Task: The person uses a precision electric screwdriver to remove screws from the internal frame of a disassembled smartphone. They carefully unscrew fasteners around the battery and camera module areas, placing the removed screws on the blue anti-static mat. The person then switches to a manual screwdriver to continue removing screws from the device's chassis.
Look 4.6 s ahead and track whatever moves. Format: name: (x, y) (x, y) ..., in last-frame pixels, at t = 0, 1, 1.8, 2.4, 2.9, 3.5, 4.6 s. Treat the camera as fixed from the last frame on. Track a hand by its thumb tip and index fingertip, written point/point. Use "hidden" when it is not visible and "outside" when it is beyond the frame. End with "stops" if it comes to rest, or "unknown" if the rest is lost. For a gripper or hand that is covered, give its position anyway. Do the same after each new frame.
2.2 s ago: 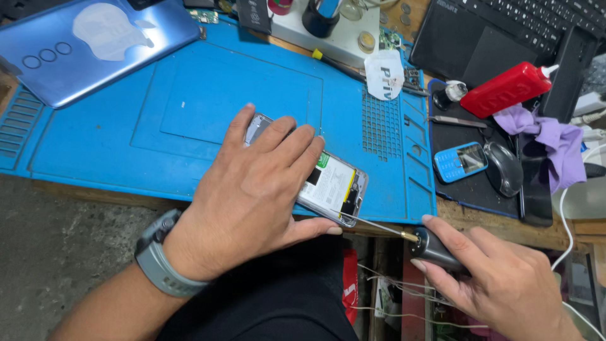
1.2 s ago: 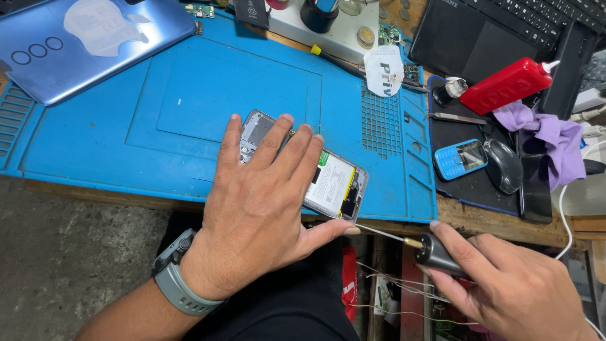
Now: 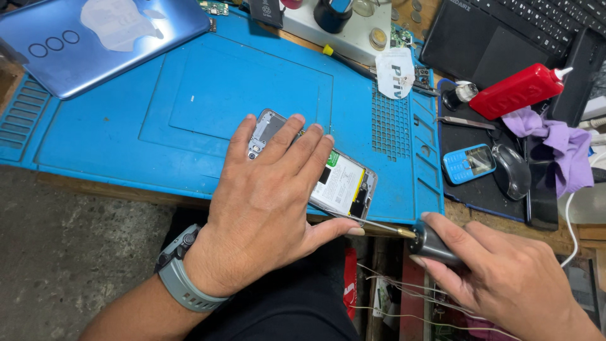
black electric screwdriver with long thin bit: (431, 243) (417, 241) (425, 246) (421, 243) (417, 240) (407, 248) (401, 244)
left hand: (359, 235)/(323, 143) (319, 235)/(315, 126) (340, 223)/(310, 135) (340, 223)/(306, 139) (340, 220)/(305, 139) (313, 222)/(292, 128) (319, 214)/(280, 132)
right hand: (427, 263)/(434, 216) (415, 260)/(409, 207) (424, 266)/(423, 207) (417, 263)/(422, 210) (412, 256)/(419, 207) (402, 265)/(408, 215) (397, 263)/(398, 206)

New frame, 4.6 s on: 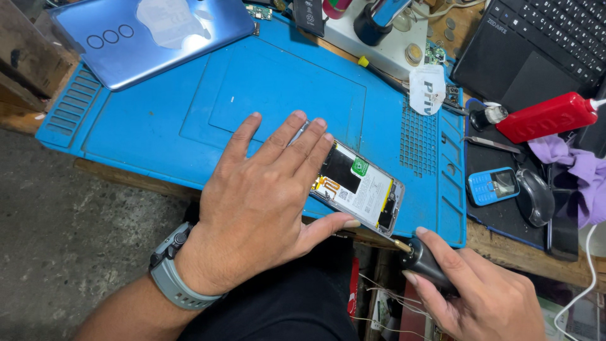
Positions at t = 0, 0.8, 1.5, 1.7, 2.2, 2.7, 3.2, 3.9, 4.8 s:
black electric screwdriver with long thin bit: (423, 261) (421, 259) (419, 257) stops
left hand: (354, 223)/(322, 140) (352, 221)/(322, 141) (354, 222)/(321, 141) (353, 222)/(320, 139) (351, 223)/(320, 140) (352, 222)/(320, 138) (352, 223)/(318, 139) (352, 223)/(320, 140) (350, 234)/(323, 127)
right hand: (416, 280)/(423, 223) (411, 276)/(423, 225) (410, 273)/(420, 223) (410, 274)/(418, 219) (410, 273)/(418, 217) (411, 271)/(417, 215) (407, 270)/(415, 212) (408, 267)/(415, 210) (409, 272)/(418, 213)

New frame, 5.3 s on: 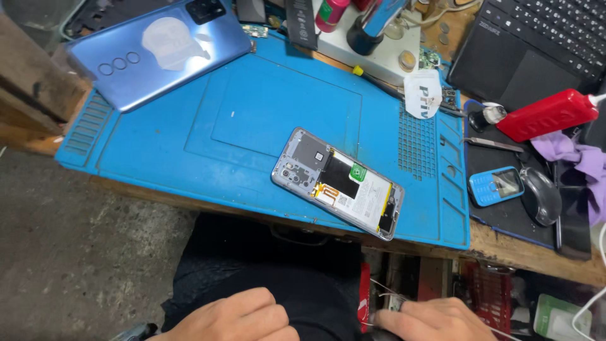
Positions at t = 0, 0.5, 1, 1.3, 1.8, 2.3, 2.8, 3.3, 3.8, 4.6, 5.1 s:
opened smartphone with exposed battery: (337, 184) (337, 184) (330, 181) (318, 186) (319, 185) (317, 183) (319, 177) (317, 187) (309, 194) (304, 196) (299, 201)
black electric screwdriver with long thin bit: (381, 333) (383, 327) (385, 321) (388, 323) (385, 316) (383, 319) (384, 323) (394, 329) (387, 337) (382, 330) (379, 334)
left hand: outside outside (387, 244)/(416, 166) (385, 231)/(402, 165) (358, 224)/(415, 213) (365, 223)/(413, 203) (367, 218)/(395, 203) (367, 236)/(394, 207) (347, 239)/(395, 239) (345, 247)/(397, 237) (342, 251)/(399, 240)
right hand: (394, 337)/(383, 315) outside/(429, 339) (409, 320)/(362, 311) (412, 323)/(363, 308) (404, 311)/(362, 302) (404, 315)/(361, 309) (405, 318)/(362, 312) (406, 333)/(370, 319) outside/(366, 325) (381, 335)/(362, 318) (378, 338)/(359, 319)

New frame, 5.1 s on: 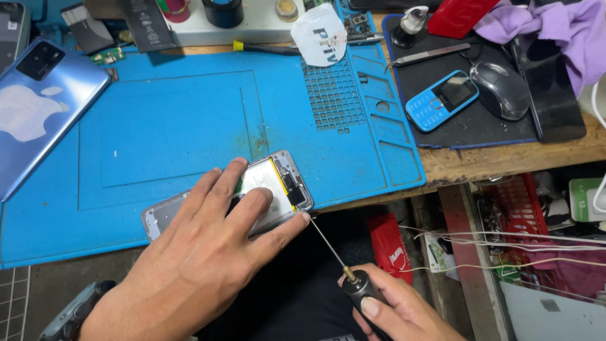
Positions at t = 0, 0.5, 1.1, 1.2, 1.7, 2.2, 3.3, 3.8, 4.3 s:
opened smartphone with exposed battery: (227, 205) (226, 201) (222, 203) stops
black electric screwdriver with long thin bit: (365, 294) (363, 288) (365, 285) (367, 281) (366, 289) (364, 288) (367, 280) (366, 274) (368, 269)
left hand: (257, 247)/(307, 210) (261, 244)/(311, 208) (256, 244)/(304, 207) (256, 241)/(295, 198) (250, 239)/(290, 209) (255, 240)/(306, 207) (256, 238)/(307, 204) stops
right hand: (360, 299)/(344, 285) (361, 294)/(345, 280) (365, 289)/(348, 270) (369, 289)/(351, 266) (361, 301)/(348, 274) (358, 296)/(345, 270) (365, 291)/(349, 260) (363, 287)/(347, 255) (366, 284)/(348, 250)

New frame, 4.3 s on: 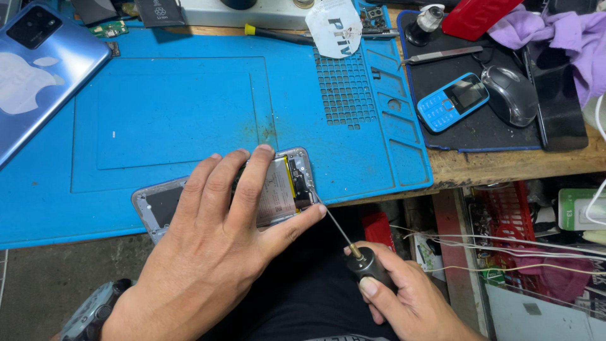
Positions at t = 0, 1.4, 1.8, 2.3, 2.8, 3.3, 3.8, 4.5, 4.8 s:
black electric screwdriver with long thin bit: (367, 268) (372, 267) (372, 266) (373, 258) (371, 253) (370, 248) (368, 242) (365, 266) (366, 261)
left hand: (269, 234)/(322, 201) (268, 230)/(321, 196) (268, 231)/(318, 196) (268, 229)/(316, 192) (268, 233)/(313, 193) (266, 233)/(313, 194) (265, 233)/(312, 194) (264, 230)/(305, 204) (264, 232)/(308, 201)
right hand: (366, 283)/(348, 248) (369, 282)/(350, 245) (369, 280)/(353, 244) (370, 274)/(354, 236) (367, 269)/(355, 238) (363, 263)/(353, 233) (362, 255)/(351, 223) (361, 279)/(347, 245) (361, 273)/(348, 238)

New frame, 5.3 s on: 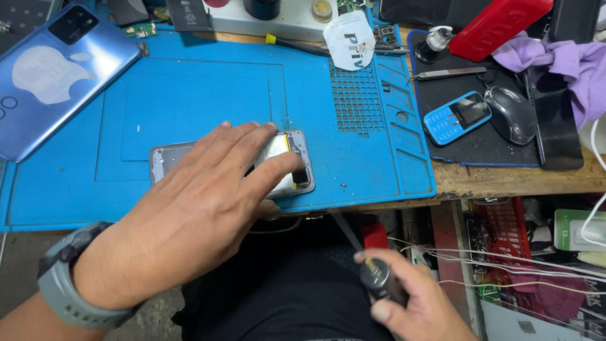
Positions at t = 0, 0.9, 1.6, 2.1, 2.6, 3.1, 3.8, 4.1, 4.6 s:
opened smartphone with exposed battery: (233, 170) (227, 175) (227, 175) (227, 175) (227, 175) (226, 166) (225, 177) stops
black electric screwdriver with long thin bit: (381, 280) (385, 325) (393, 318) (468, 276) (431, 280) (409, 251) (422, 198) (427, 194) (432, 184)
left hand: (270, 207)/(294, 154) outside outside (251, 332)/(253, 320) (272, 268)/(233, 217) (272, 201)/(274, 120) (339, 177)/(283, 162) (339, 174)/(282, 174) (339, 173)/(283, 172)
right hand: (374, 305)/(364, 256) outside/(376, 291) (396, 334)/(380, 283) (435, 297)/(446, 252) (408, 303)/(418, 256) (400, 268)/(403, 226) (409, 211)/(420, 165) (418, 209)/(426, 161) (425, 203)/(431, 150)

